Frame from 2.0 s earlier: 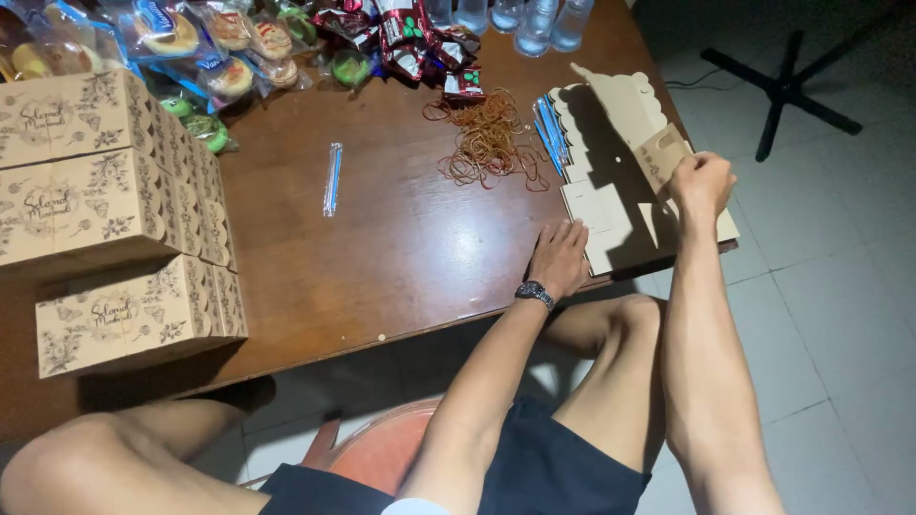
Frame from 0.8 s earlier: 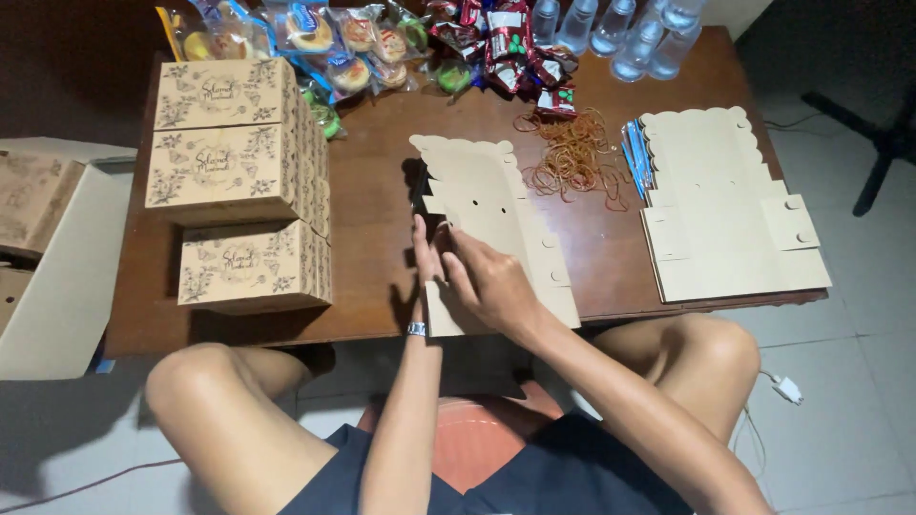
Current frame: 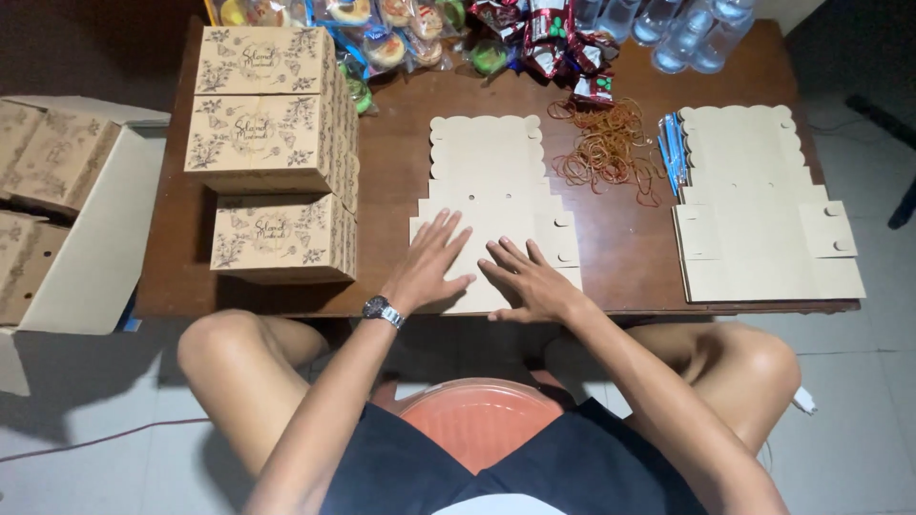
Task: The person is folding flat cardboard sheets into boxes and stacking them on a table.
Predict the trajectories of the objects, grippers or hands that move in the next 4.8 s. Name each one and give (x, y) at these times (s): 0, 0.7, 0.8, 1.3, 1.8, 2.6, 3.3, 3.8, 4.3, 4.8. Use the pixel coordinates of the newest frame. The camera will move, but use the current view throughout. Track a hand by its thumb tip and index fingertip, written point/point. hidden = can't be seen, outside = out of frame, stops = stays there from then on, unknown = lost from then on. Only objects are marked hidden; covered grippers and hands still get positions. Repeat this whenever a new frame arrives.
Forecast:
left hand: (472, 278)/(466, 228) (445, 332)/(469, 259) (440, 329)/(465, 261) (439, 314)/(460, 259) (457, 314)/(463, 259) (450, 268)/(444, 272) (433, 248)/(423, 242) (433, 254)/(425, 225) (452, 264)/(455, 255) (500, 273)/(454, 252)
right hand: (486, 321)/(477, 261) (516, 314)/(512, 259) (519, 314)/(516, 259) (521, 311)/(517, 252) (520, 310)/(511, 255) (558, 276)/(550, 272) (563, 256)/(582, 252) (558, 253)/(578, 237) (548, 258)/(553, 258) (509, 272)/(554, 248)

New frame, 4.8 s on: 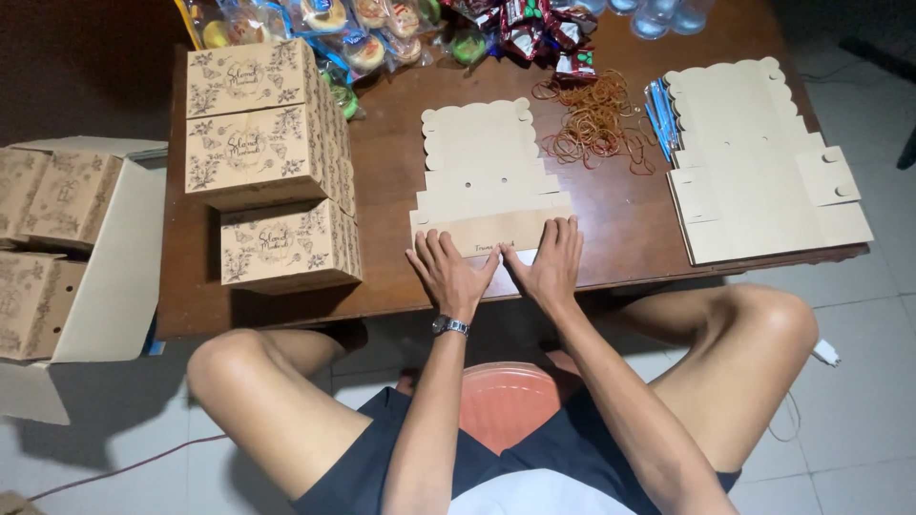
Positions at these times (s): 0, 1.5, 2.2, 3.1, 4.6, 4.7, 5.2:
left hand: (496, 253)/(449, 237) (437, 264)/(448, 231) (441, 273)/(438, 229) (428, 257)/(441, 234) (458, 238)/(455, 224) (464, 238)/(455, 225) (484, 240)/(457, 224)
right hand: (506, 251)/(547, 223) (544, 255)/(537, 221) (542, 256)/(534, 223) (548, 235)/(547, 219) (536, 224)/(531, 210) (521, 223)/(528, 211) (492, 237)/(528, 208)

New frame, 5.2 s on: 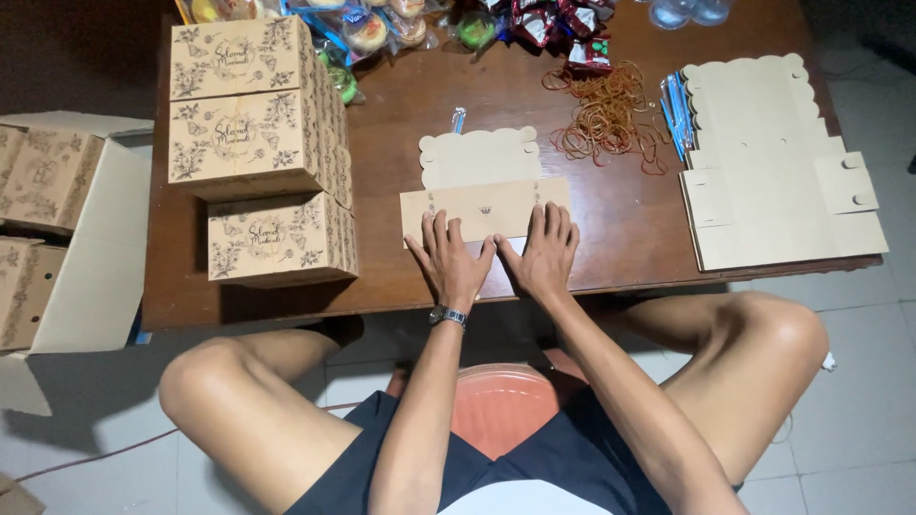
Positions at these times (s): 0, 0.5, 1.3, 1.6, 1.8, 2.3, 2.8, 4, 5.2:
left hand: (489, 241)/(461, 224) (473, 243)/(458, 224) (438, 218)/(444, 219) (449, 194)/(459, 140) (440, 185)/(462, 127) (437, 190)/(454, 131) (444, 215)/(454, 158) (447, 215)/(450, 166) (464, 186)/(475, 154)
right hand: (497, 239)/(536, 209) (521, 236)/(540, 211) (542, 199)/(540, 189) (525, 192)/(490, 136) (523, 182)/(482, 131) (535, 204)/(490, 137) (520, 183)/(499, 161) (535, 210)/(501, 149) (532, 217)/(526, 152)

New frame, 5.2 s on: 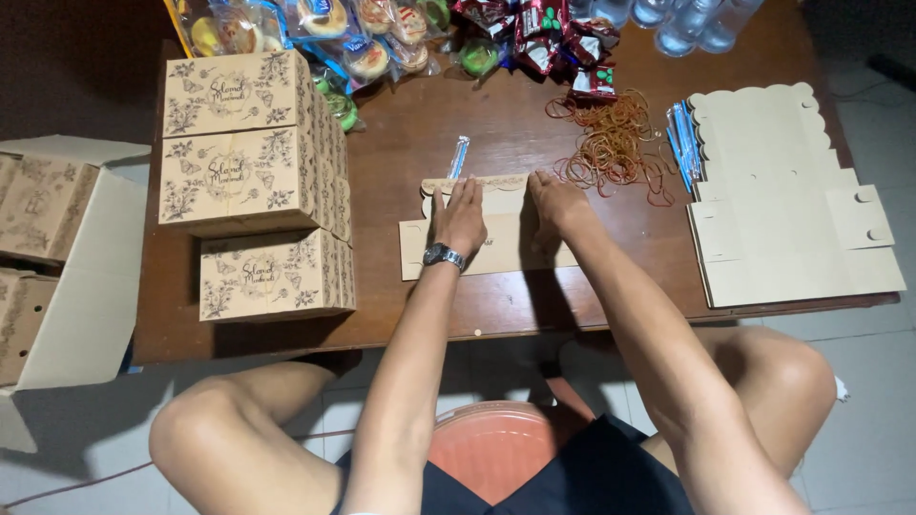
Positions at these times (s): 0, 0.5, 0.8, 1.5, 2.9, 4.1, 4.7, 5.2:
printed cardboard box sheet: (490, 226) (487, 224) (492, 225) (489, 226) (491, 225) (496, 251) (499, 261) (500, 263)
blue straw in clear wrapper: (458, 160) (458, 160) (464, 159) (476, 107) stops
left hand: (468, 219)/(480, 185) (450, 219)/(443, 186) (475, 189)/(473, 172) (498, 252)/(489, 218) (493, 274)/(488, 216) (521, 330)/(498, 289) (520, 330)/(498, 291) (492, 264)/(486, 240)
right hand: (538, 249)/(533, 182) (540, 250)/(534, 182) (541, 248)/(536, 180) (537, 254)/(521, 182) (491, 192)/(503, 172) (508, 187)/(502, 184) (503, 271)/(500, 265) (503, 276)/(497, 265)

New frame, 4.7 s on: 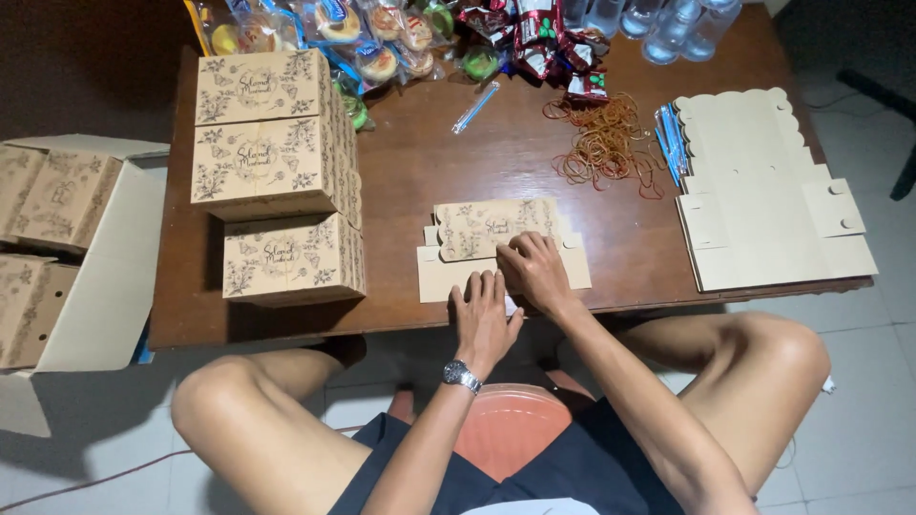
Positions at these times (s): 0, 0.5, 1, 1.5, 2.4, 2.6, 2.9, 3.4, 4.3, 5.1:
printed cardboard box sheet: (501, 248) (502, 249) (504, 249) (506, 248) (506, 251) (500, 252) (500, 252) (500, 252) (500, 247) (508, 230)
left hand: (521, 312)/(500, 276) (494, 249)/(488, 227) (493, 242)/(480, 210) (495, 250)/(480, 215) (496, 240)/(481, 212) (543, 233)/(534, 203) (538, 234)/(530, 204) (467, 242)/(457, 208) (469, 262)/(466, 259) (514, 302)/(507, 288)
right hand: (505, 258)/(502, 252) (504, 262)/(499, 252) (497, 249)/(496, 235) (454, 235)/(471, 205) (520, 232)/(540, 199) (525, 241)/(536, 201) (533, 238)/(538, 202) (520, 235)/(538, 204) (503, 237)/(491, 210) (516, 170)/(498, 159)

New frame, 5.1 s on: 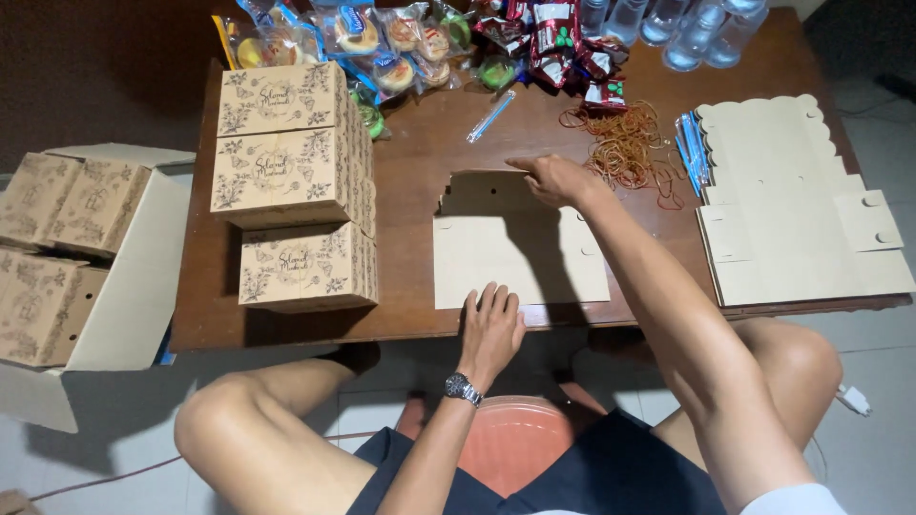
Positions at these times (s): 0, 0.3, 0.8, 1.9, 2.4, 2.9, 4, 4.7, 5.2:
left hand: (522, 314)/(515, 299) (524, 314)/(512, 291) (536, 334)/(512, 305) (507, 244)/(496, 209) (505, 238)/(492, 206) (526, 231)/(515, 205) (459, 238)/(446, 207) (447, 281)/(447, 261) (448, 282)/(446, 261)
right hand: (527, 180)/(509, 169) (542, 230)/(509, 194) (531, 297)/(512, 259) (480, 236)/(491, 209) (513, 227)/(528, 201) (542, 231)/(561, 200) (542, 231)/(561, 200) (521, 299)/(516, 237) (530, 248)/(516, 211)

